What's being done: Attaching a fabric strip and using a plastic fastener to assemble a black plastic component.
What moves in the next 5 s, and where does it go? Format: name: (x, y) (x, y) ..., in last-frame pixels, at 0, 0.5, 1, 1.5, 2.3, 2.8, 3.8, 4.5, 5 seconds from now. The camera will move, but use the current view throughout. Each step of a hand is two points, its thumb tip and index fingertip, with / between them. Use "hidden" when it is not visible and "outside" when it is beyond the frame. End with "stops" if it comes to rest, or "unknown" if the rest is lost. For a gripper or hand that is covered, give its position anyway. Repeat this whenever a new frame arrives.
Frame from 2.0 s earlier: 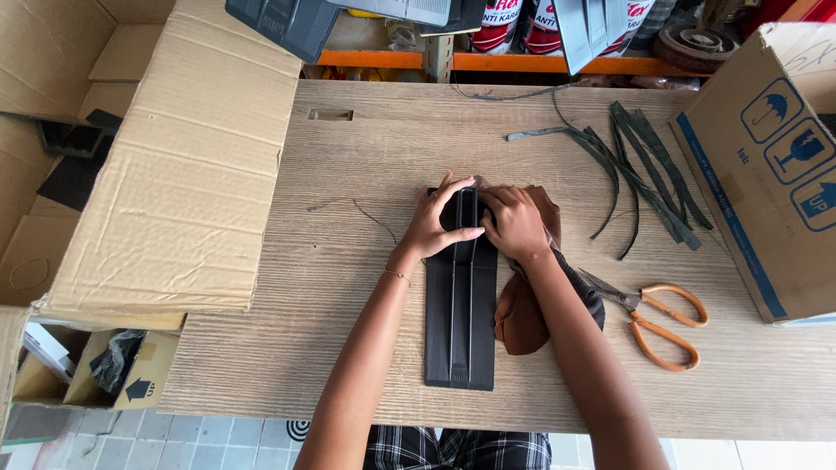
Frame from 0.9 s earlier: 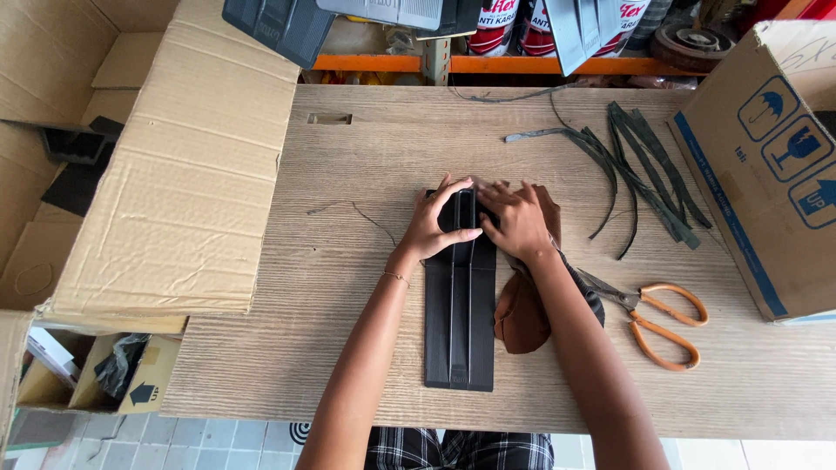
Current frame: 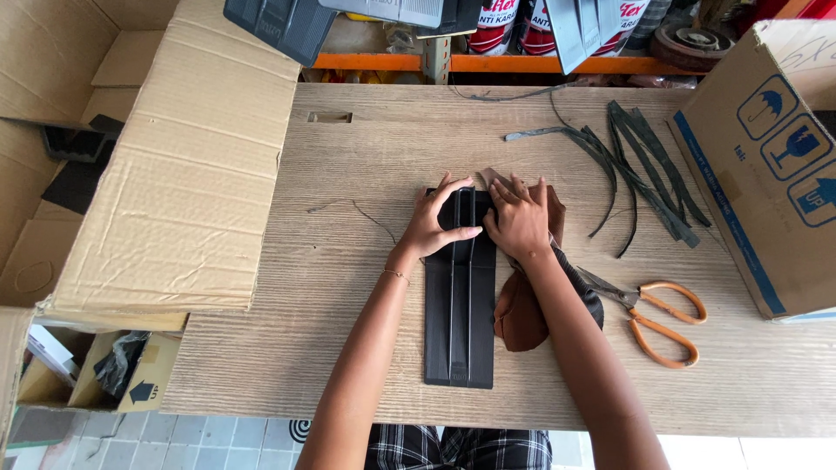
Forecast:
black plastic trowel: (460, 287) (462, 283) (465, 284) (463, 289) (462, 284) (420, 268) (423, 253) stops
brown and black cloth: (538, 274) (590, 347) (562, 293) (548, 290) (551, 285) (583, 335) (597, 343) (598, 348) (601, 342)
left hand: (481, 235)/(471, 182) (478, 231)/(468, 179) (481, 231)/(471, 178) (481, 234)/(472, 182) (487, 242)/(464, 185) (457, 255)/(506, 220) (512, 237)/(490, 199) (517, 233)/(493, 209) (518, 236)/(495, 218)
right hand: (491, 212)/(493, 184) (505, 314)/(480, 274) (489, 240)/(483, 207) (521, 217)/(506, 200) (495, 229)/(488, 197) (535, 286)/(514, 255) (509, 307)/(511, 273) (517, 321)/(515, 288) (517, 311)/(514, 279)

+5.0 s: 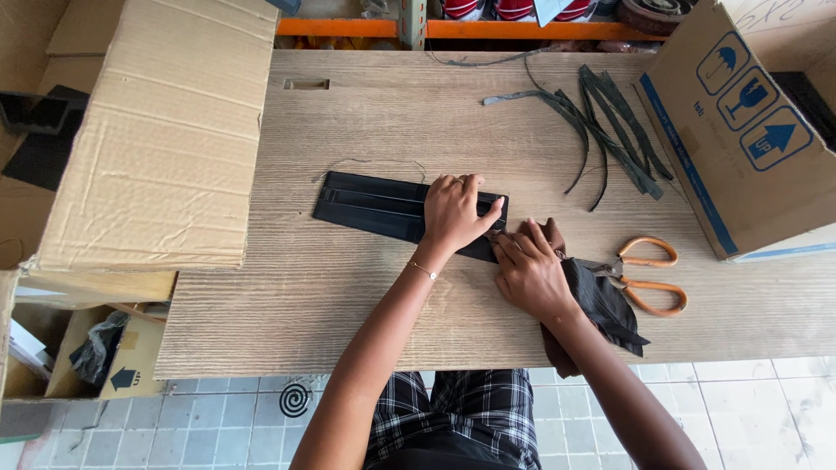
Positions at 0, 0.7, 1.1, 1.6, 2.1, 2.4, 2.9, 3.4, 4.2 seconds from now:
black plastic trowel: (411, 215) (411, 214) (410, 214) (412, 216) (420, 215) (421, 219) (459, 228) stops
brown and black cloth: (580, 296) (583, 295) (582, 293) (582, 282) (578, 275) (571, 279) (577, 274) (576, 278) (528, 252)
left hand: (501, 198)/(478, 182) (500, 199)/(478, 185) (500, 198)/(477, 184) (496, 209)/(481, 176) (476, 251)/(496, 197) (481, 261)/(441, 192) (468, 303)/(476, 213) (465, 309)/(468, 209) (463, 315)/(476, 219)
right hand: (501, 272)/(497, 242) (502, 285)/(493, 259) (503, 275)/(496, 242) (502, 256)/(506, 221) (495, 278)/(481, 260) (488, 297)/(478, 262) (477, 291)/(470, 255) (473, 294)/(470, 263) (480, 177)/(477, 155)

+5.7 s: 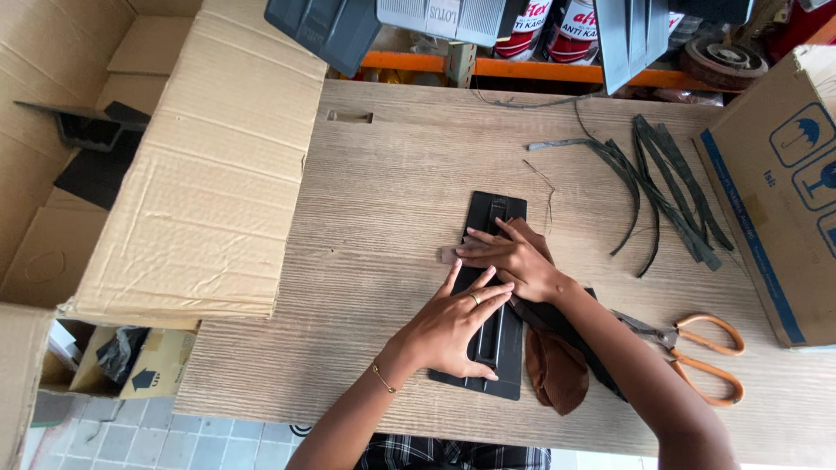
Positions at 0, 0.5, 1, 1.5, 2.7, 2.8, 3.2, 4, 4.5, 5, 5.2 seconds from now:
brown and black cloth: (554, 320) (548, 320) (542, 294) (550, 306) (537, 298) (538, 296) (549, 285) (552, 291) (586, 347) (568, 308) (565, 302)
right hand: (489, 276)/(463, 260) (493, 271)/(465, 263) (501, 227)/(474, 209) (503, 250)/(486, 240) (472, 209)/(496, 192) (473, 202)/(498, 190) (478, 191)/(498, 185) (477, 227)/(488, 194) (510, 277)/(512, 239) (495, 244)/(494, 211) (499, 234)/(494, 207)

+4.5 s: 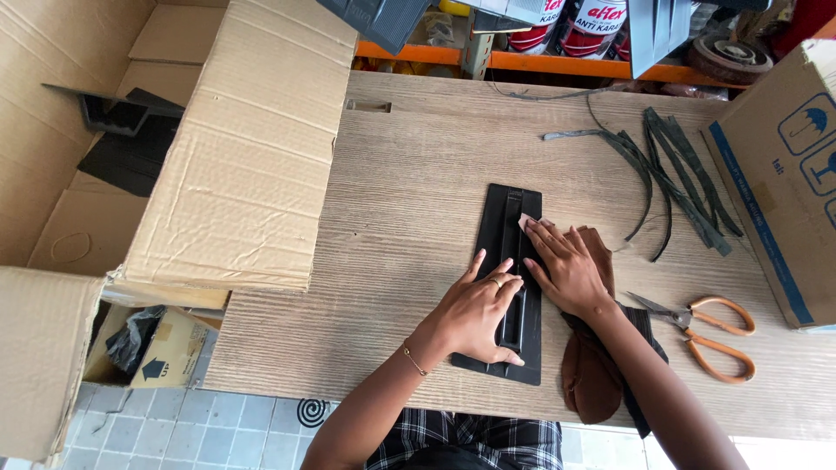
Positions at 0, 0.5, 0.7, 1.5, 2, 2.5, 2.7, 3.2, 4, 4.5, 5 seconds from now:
brown and black cloth: (601, 330) (584, 292) (580, 286) (579, 296) (650, 367) (616, 342) (591, 325) (591, 303) (583, 286) (593, 316) (577, 279)
right hand: (527, 261)/(530, 224) (513, 229)/(513, 196) (517, 218)/(513, 192) (524, 221)/(542, 190) (541, 345)/(523, 305) (544, 273)/(524, 245) (540, 241)/(528, 212) (569, 235)/(534, 205) (541, 213)/(529, 186) (532, 263)/(509, 242) (516, 209)/(513, 185)

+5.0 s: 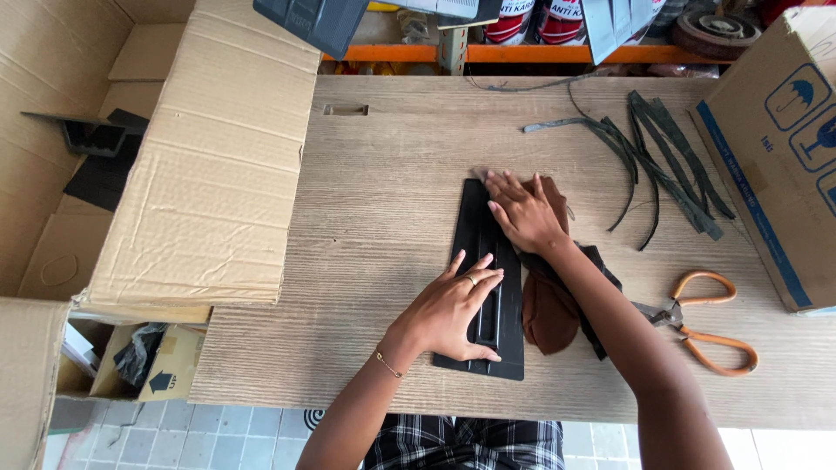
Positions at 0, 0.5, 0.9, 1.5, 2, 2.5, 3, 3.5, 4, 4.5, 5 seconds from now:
black plastic trowel: (485, 277) (485, 274) (483, 274) (490, 268) (486, 243) (475, 243) (480, 240) (481, 241) (481, 240) (478, 241) (485, 244)
brown and black cloth: (556, 274) (593, 320) (629, 377) (619, 358) (620, 361) (597, 361) (593, 372) (567, 377) (558, 381) (605, 422) (591, 389)
left hand: (497, 361)/(496, 270) (501, 361)/(497, 265) (498, 360)/(496, 267) (506, 357)/(504, 265) (515, 287)/(497, 228) (505, 263)/(517, 232) (516, 290)/(514, 234) (502, 266)/(513, 232) (500, 261)/(513, 231) (510, 301)/(508, 232) (499, 323)/(510, 236)
right hand: (491, 206)/(488, 182) (503, 268)/(509, 220) (507, 349)/(501, 303) (541, 288)/(518, 261) (548, 293)/(536, 273) (488, 357)/(492, 358) (447, 385)/(462, 330) (408, 360)/(452, 299) (409, 353)/(451, 289) (483, 415)/(494, 341) (495, 338)/(517, 315)

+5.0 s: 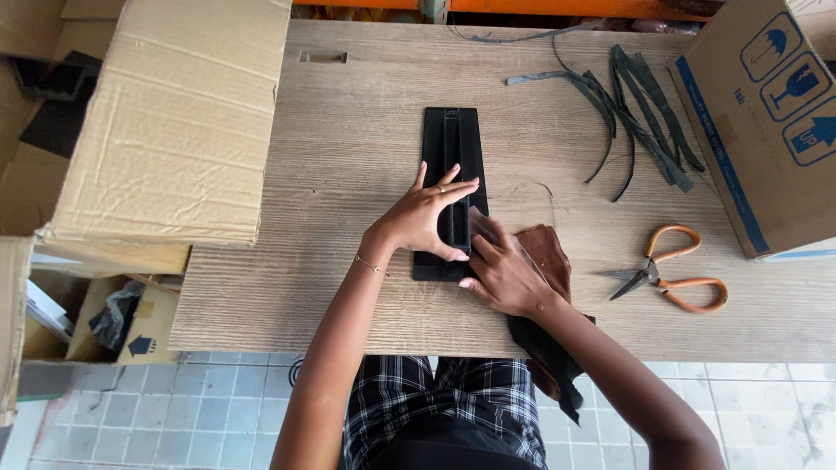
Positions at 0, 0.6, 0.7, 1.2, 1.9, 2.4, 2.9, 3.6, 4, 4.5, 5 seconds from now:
black plastic trowel: (452, 193) (452, 193) (451, 195) (452, 195) (449, 197) (449, 210) (452, 209) (459, 220) stops
brown and black cloth: (546, 320) (545, 316) (531, 312) (531, 287) (515, 256) (506, 215) (531, 257) stops
dark green fabric strip: (609, 124) (609, 124) (609, 124) (609, 124) (609, 124) (609, 124) (609, 124) (581, 169) (538, 191) (458, 206) (460, 178)
left hand: (464, 265)/(475, 184) (462, 267)/(479, 187) (461, 268)/(479, 186) (464, 270)/(470, 176) (461, 273)/(475, 186) (451, 287)/(475, 202) (482, 279)/(504, 201) (557, 194)/(544, 176) (525, 175)/(525, 165) (460, 203)/(460, 180) (461, 197)/(457, 180)
right hand: (461, 280)/(482, 262) (474, 278)/(461, 253) (475, 265)/(473, 256) (495, 219)/(470, 208) (478, 182)/(462, 163) (485, 142)/(471, 117) (542, 179)/(534, 162) (570, 168)/(578, 153) (529, 185)/(520, 185) (456, 222)/(460, 216) (472, 212)/(466, 206)

